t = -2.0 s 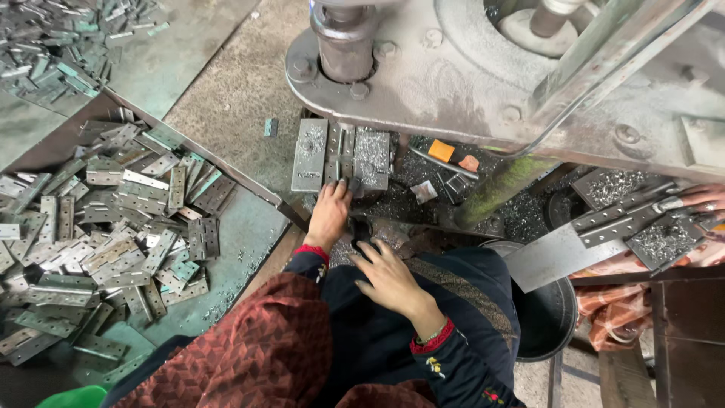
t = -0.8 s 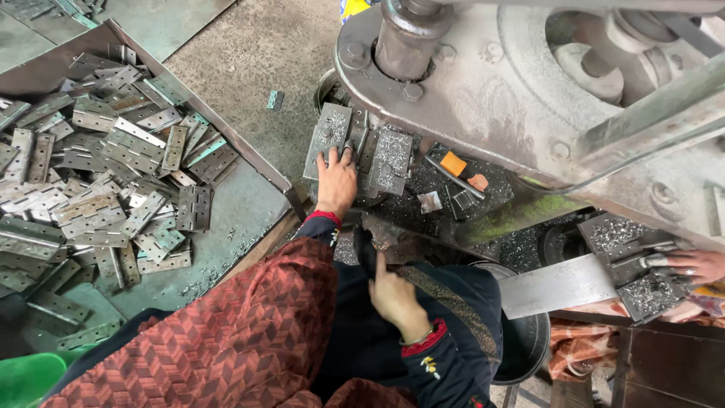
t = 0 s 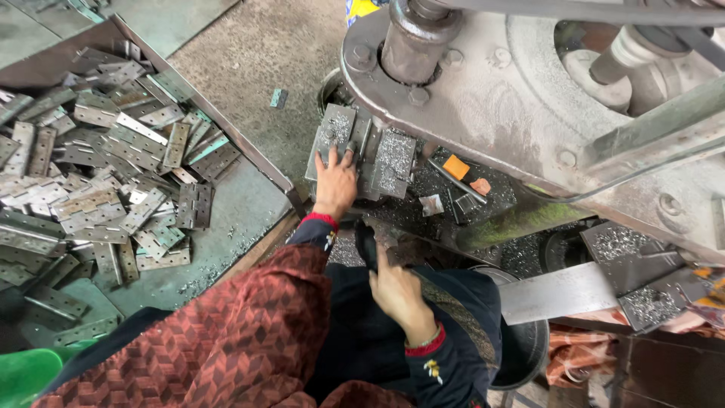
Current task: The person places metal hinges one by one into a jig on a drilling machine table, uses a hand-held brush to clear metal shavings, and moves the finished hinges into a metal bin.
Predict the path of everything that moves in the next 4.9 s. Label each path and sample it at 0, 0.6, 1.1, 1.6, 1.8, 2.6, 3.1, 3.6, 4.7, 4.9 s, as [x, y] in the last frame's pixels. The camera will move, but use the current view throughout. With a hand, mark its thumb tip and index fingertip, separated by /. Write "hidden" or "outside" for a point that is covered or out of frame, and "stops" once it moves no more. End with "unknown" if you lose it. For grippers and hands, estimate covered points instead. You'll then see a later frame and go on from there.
grey steel hinge: [364, 143] [363, 140] [350, 186] [373, 187] [368, 180] [361, 168] [358, 162] [364, 149] [367, 136] [367, 135]
left hand: [353, 172]/[350, 166] [350, 171]/[348, 163] [330, 213]/[333, 199] [344, 188]/[347, 183] [338, 182]/[334, 163] [356, 188]/[351, 185] [353, 193]/[349, 189] [355, 176]/[352, 171] [359, 167]/[356, 157] [339, 178]/[336, 161]
right hand: [373, 275]/[385, 244] [370, 282]/[380, 247] [362, 280]/[378, 244] [389, 199]/[398, 183] [393, 188]/[400, 177] [368, 282]/[385, 250] [365, 289]/[382, 256] [363, 285]/[381, 253] [364, 286]/[380, 252] [369, 278]/[383, 242]

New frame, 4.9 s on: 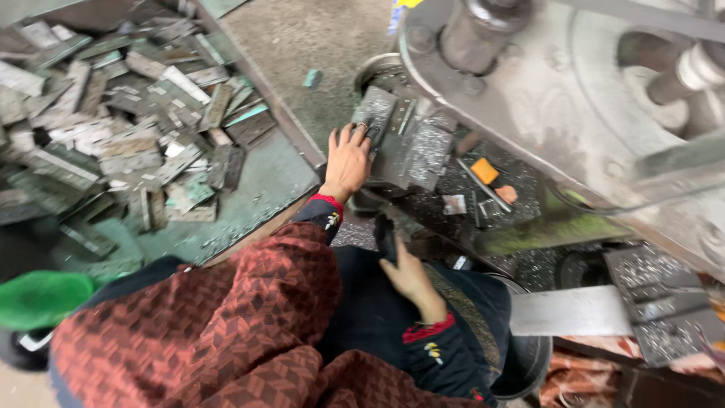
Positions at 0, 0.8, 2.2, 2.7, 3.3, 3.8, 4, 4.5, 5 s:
dark steel hinge: [227, 168] [236, 166] [325, 155] [392, 157] [389, 147] [389, 142] [391, 145] [387, 174] [400, 182]
black tool handle: [385, 237] [397, 246] [386, 241] [386, 243] [382, 221] [383, 216] [384, 217] [392, 234] [392, 234]
left hand: [367, 158]/[367, 141] [229, 186]/[228, 173] [324, 157]/[315, 148] [379, 186]/[380, 169] [376, 167]/[378, 160] [377, 159]/[380, 153] [378, 162]/[379, 155] [369, 186]/[376, 170] [376, 189]/[377, 183]
right hand: [380, 260]/[399, 227] [406, 268]/[402, 231] [393, 263]/[391, 228] [391, 265]/[392, 234] [376, 246]/[398, 216] [385, 245]/[402, 213] [387, 243]/[405, 212] [377, 191]/[384, 188] [397, 205]/[397, 197]

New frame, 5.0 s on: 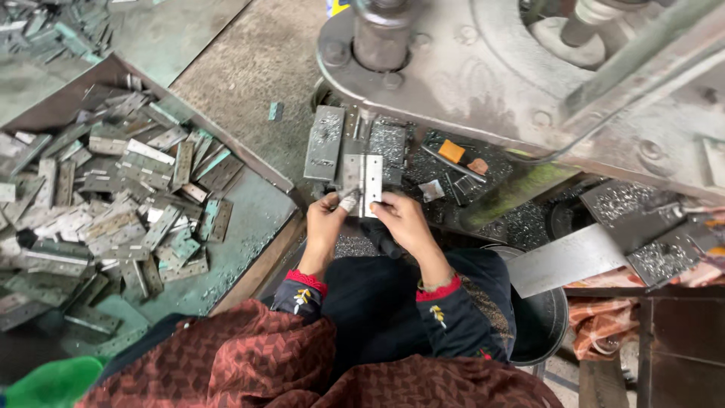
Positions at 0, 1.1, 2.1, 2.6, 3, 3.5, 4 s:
dark steel hinge: [362, 185] [355, 172] [358, 152] [360, 139] [357, 136] [361, 128] [361, 135]
black tool handle: [379, 236] [374, 223] [373, 243] [372, 245] [368, 245] [369, 235] [368, 237]
left hand: [349, 198]/[350, 193] [344, 178]/[336, 177] [354, 175]/[351, 174] [352, 168]/[351, 164] [351, 158]/[349, 157] [354, 153]/[352, 149] [352, 162]/[350, 160]
right hand: [372, 208]/[370, 200] [371, 229]/[370, 206] [379, 275]/[391, 242] [374, 271]/[387, 245] [371, 272]/[383, 252] [375, 260]/[387, 233] [371, 262]/[384, 239]

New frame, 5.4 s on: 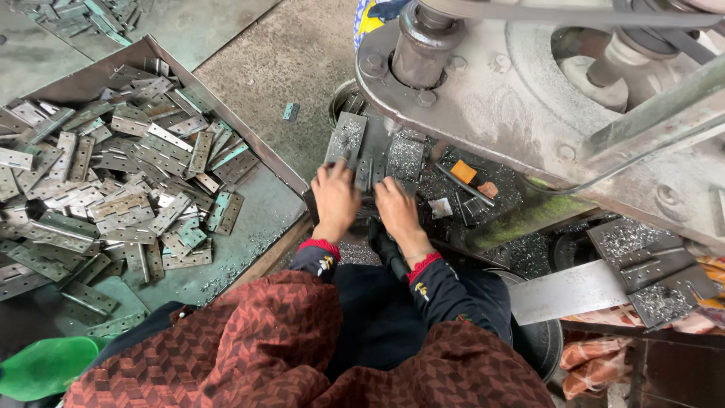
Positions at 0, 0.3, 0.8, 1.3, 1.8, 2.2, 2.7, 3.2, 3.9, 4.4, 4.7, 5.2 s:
dark steel hinge: [367, 176] [371, 164] [372, 160] [374, 158] [380, 149] [380, 139] [382, 134] stops
teal and brown steel hinge: [224, 212] [224, 212] [224, 212] [224, 212] [224, 212] [224, 212] [224, 212] [224, 212] [233, 206] [265, 215] [265, 213] [259, 200]
left hand: [355, 186]/[350, 167] [362, 189]/[361, 182] [368, 187]/[364, 184] [370, 184]/[367, 185] [373, 174]/[370, 170] [373, 166]/[370, 164] [375, 161]/[372, 157] [285, 187]/[282, 170] [260, 227]/[251, 216] [280, 230]/[273, 221] [273, 226]/[256, 210] [270, 202]/[251, 194]
right hand: [378, 194]/[378, 186] [378, 213]/[381, 197] [379, 272]/[391, 237] [379, 276]/[394, 242] [380, 277]/[396, 243] [377, 280]/[391, 250] [380, 280]/[395, 249] [386, 265]/[398, 236] [390, 265]/[401, 236] stops

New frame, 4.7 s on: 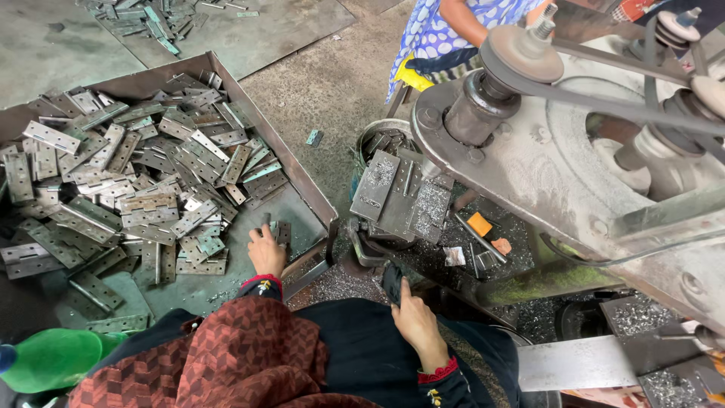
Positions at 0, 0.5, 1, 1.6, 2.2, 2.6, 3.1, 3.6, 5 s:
teal and brown steel hinge: [275, 232] [273, 219] [403, 214] [397, 201] [396, 198] [399, 196] [400, 184] [400, 177] [389, 217]
left hand: [278, 245]/[265, 227] [281, 222]/[264, 211] [403, 249]/[407, 216] [384, 217]/[382, 213] [384, 220]/[381, 216] [384, 218]/[383, 211] [384, 206]/[383, 201] [385, 207]/[384, 200] [372, 237]/[371, 228]
right hand: [393, 306]/[409, 276] [391, 307]/[406, 278] [388, 302]/[401, 275] [385, 304]/[401, 274] [387, 298]/[401, 270] [386, 304]/[402, 275] [382, 312]/[400, 283] [379, 313]/[399, 283] [382, 303]/[398, 277]

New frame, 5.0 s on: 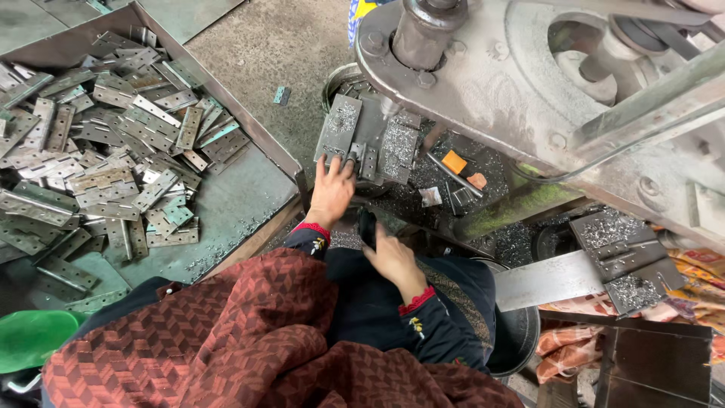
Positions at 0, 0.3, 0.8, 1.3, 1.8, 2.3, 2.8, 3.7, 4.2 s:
teal and brown steel hinge: [362, 161] [370, 176] [359, 155] [366, 148] [373, 135] [374, 123] [374, 116] [381, 116] [381, 116]
silver steel hinge: [153, 190] [153, 190] [153, 190] [153, 190] [153, 190] [153, 190] [153, 190] [153, 190] [177, 186]
left hand: [349, 185]/[348, 176] [348, 168]/[346, 161] [353, 172]/[350, 157] [362, 168]/[357, 167] [362, 162]/[360, 157] [366, 143]/[362, 141] [367, 148]/[364, 144] [198, 193]/[195, 182] [175, 208]/[171, 191]
right hand: [366, 248]/[380, 221] [388, 190]/[396, 175] [377, 176]/[379, 168] [366, 240]/[379, 211] [376, 249]/[385, 217] [373, 247]/[384, 216] [375, 245]/[387, 211] [380, 245]/[392, 215] [382, 246]/[393, 215]

